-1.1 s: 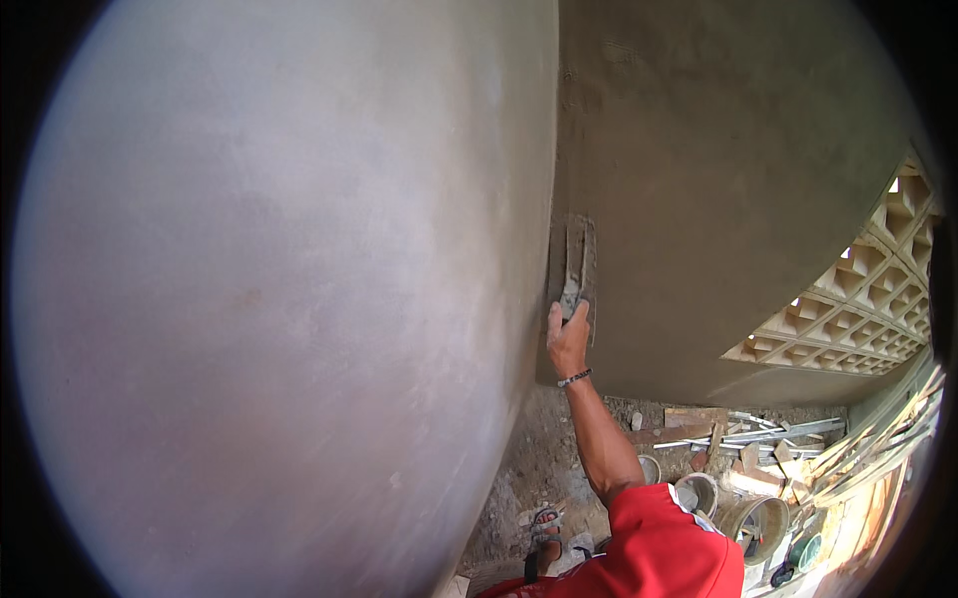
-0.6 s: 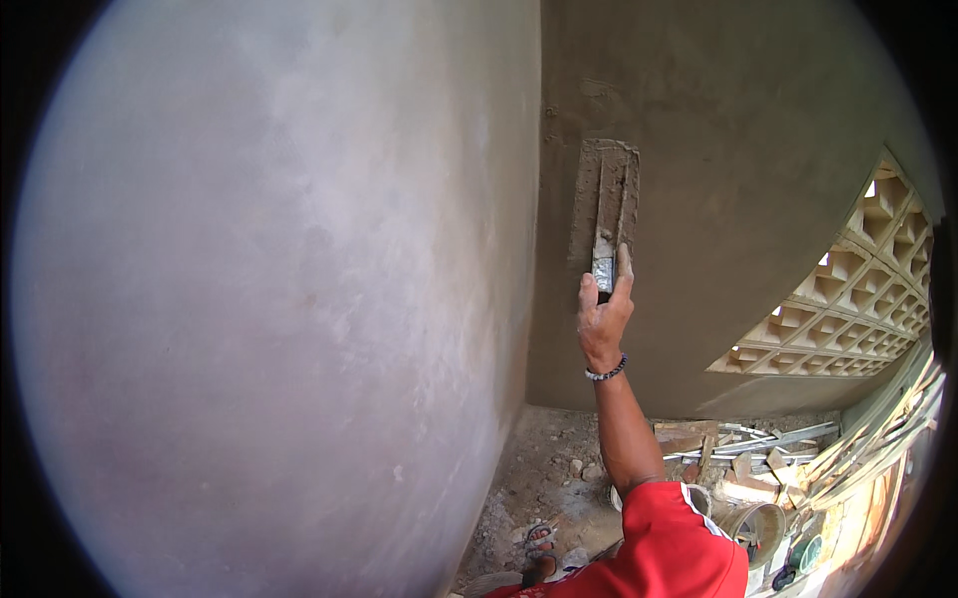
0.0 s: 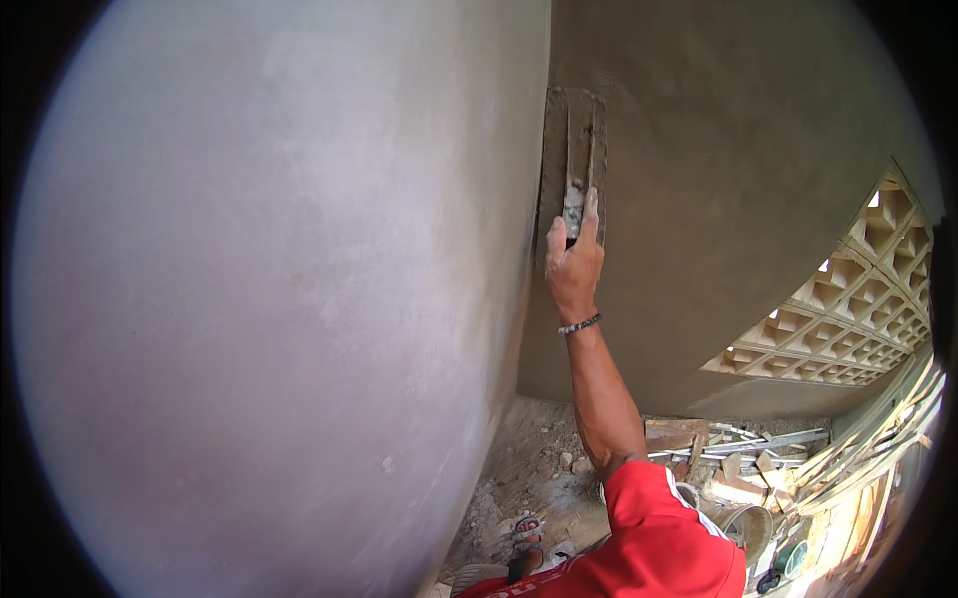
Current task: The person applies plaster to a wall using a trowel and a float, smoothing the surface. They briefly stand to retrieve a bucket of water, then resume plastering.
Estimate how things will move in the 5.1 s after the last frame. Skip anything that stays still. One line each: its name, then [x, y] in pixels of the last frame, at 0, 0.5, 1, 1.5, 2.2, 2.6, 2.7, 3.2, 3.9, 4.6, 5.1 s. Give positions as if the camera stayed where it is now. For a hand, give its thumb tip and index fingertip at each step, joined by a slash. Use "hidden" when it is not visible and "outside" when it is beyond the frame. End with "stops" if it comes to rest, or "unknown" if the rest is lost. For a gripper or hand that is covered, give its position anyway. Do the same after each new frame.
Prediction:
rectangular plastering trowel: [573, 182] [574, 218] [570, 155] [580, 201] [601, 193] [584, 228] [577, 201] [607, 113] [631, 141] [655, 195] [722, 218]
right hand: [556, 229]/[596, 199] [568, 234]/[607, 203] [553, 209]/[596, 177] [559, 228]/[600, 199] [583, 221]/[622, 194] [564, 248]/[602, 220] [563, 231]/[602, 201] [598, 166]/[636, 134] [616, 178]/[650, 149] [639, 225]/[674, 197] [702, 244]/[725, 234]

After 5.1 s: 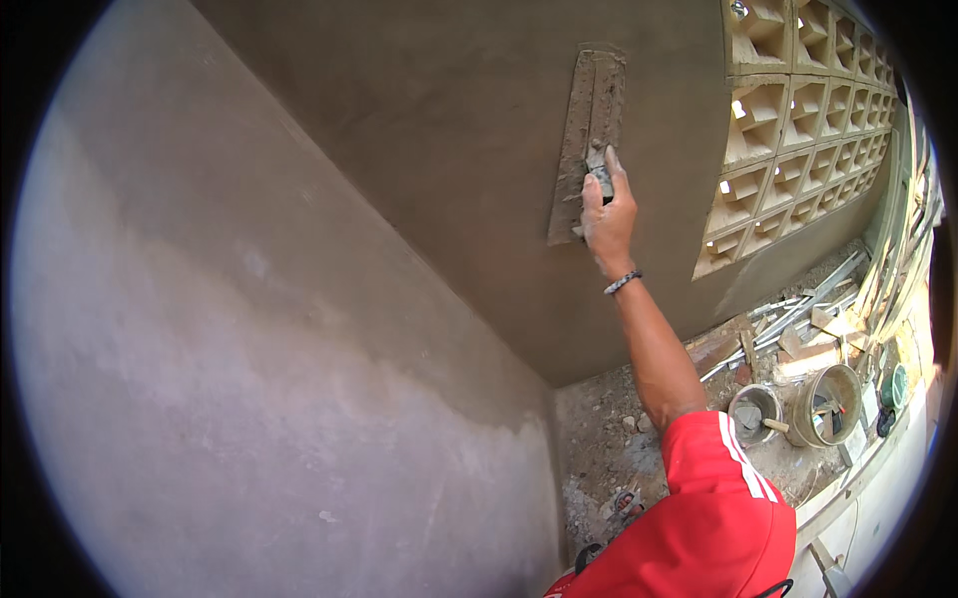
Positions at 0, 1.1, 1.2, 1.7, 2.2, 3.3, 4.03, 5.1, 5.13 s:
rectangular plastering trowel: [590, 144] [671, 99] [660, 164] [684, 205] [671, 119] [556, 206] [521, 229] [713, 157] [713, 146]
right hand: [584, 181]/[605, 155] [663, 131]/[674, 117] [669, 177]/[678, 167] [670, 229]/[676, 216] [676, 159]/[686, 135] [561, 228]/[573, 188] [542, 254]/[517, 221] [720, 164]/[717, 141] [723, 148]/[717, 127]

